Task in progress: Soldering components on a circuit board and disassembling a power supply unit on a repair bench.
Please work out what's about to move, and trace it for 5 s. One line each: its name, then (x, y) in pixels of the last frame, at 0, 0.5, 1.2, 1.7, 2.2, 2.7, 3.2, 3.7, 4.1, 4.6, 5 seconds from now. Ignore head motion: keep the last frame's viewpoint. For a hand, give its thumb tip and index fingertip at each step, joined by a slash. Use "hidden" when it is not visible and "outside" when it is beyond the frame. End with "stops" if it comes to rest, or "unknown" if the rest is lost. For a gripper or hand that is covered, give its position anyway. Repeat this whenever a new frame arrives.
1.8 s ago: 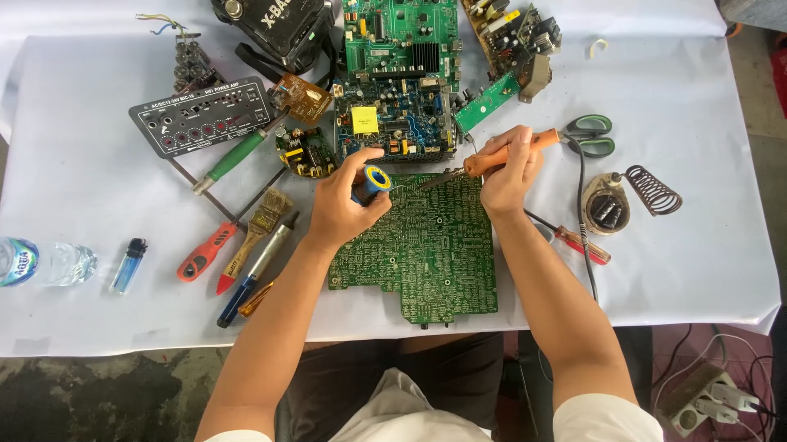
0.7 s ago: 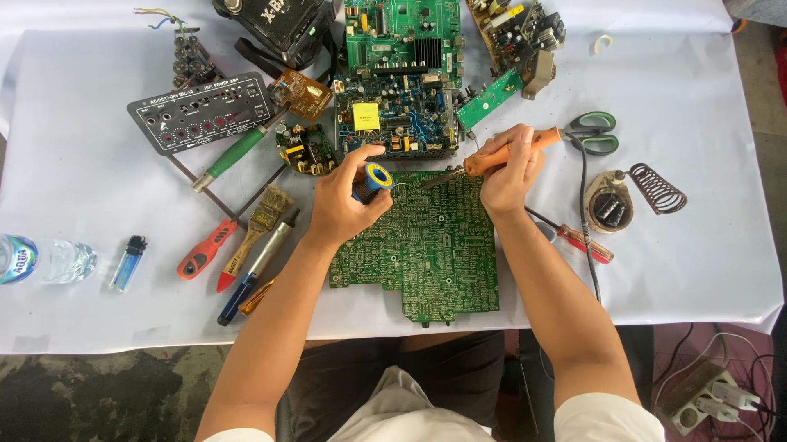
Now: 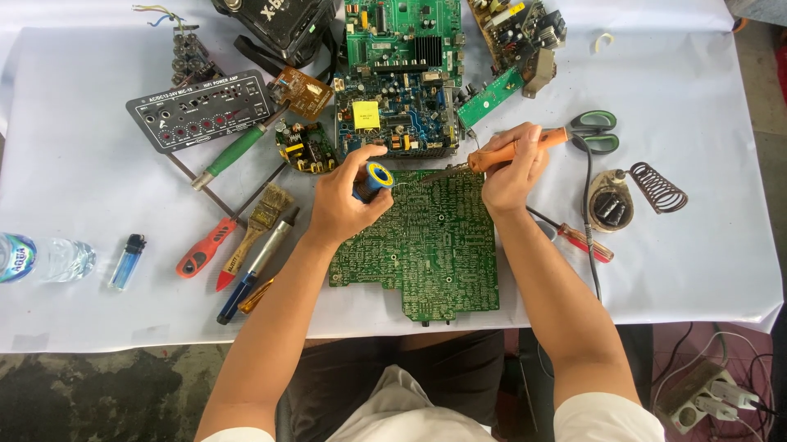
left hand: (384, 189)/(385, 148) (384, 187)/(384, 148) (386, 187)/(383, 149) (404, 187)/(387, 158) (397, 186)/(393, 164) (399, 188)/(394, 165) (402, 191)/(398, 163) stops
right hand: (541, 130)/(497, 147) (523, 129)/(485, 146) (527, 130)/(486, 147) (537, 130)/(495, 146) (540, 129)/(496, 146) (535, 131)/(493, 149) stops

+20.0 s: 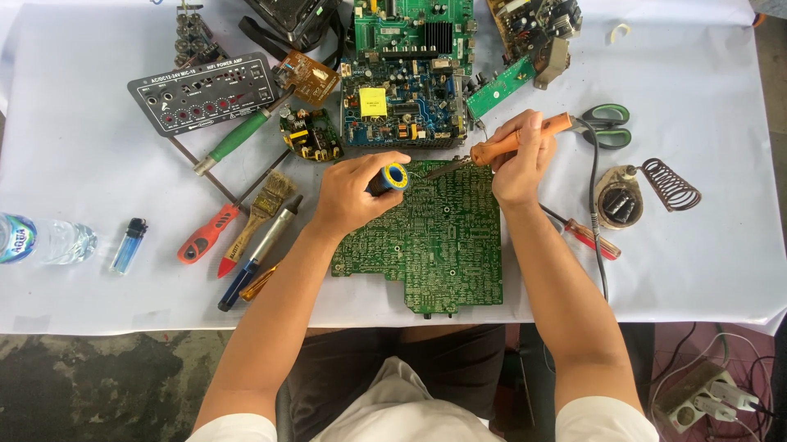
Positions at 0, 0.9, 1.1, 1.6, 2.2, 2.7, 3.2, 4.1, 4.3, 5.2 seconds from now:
right hand: (540, 118)/(497, 139) (541, 115)/(496, 137) (534, 118)/(490, 140) stops

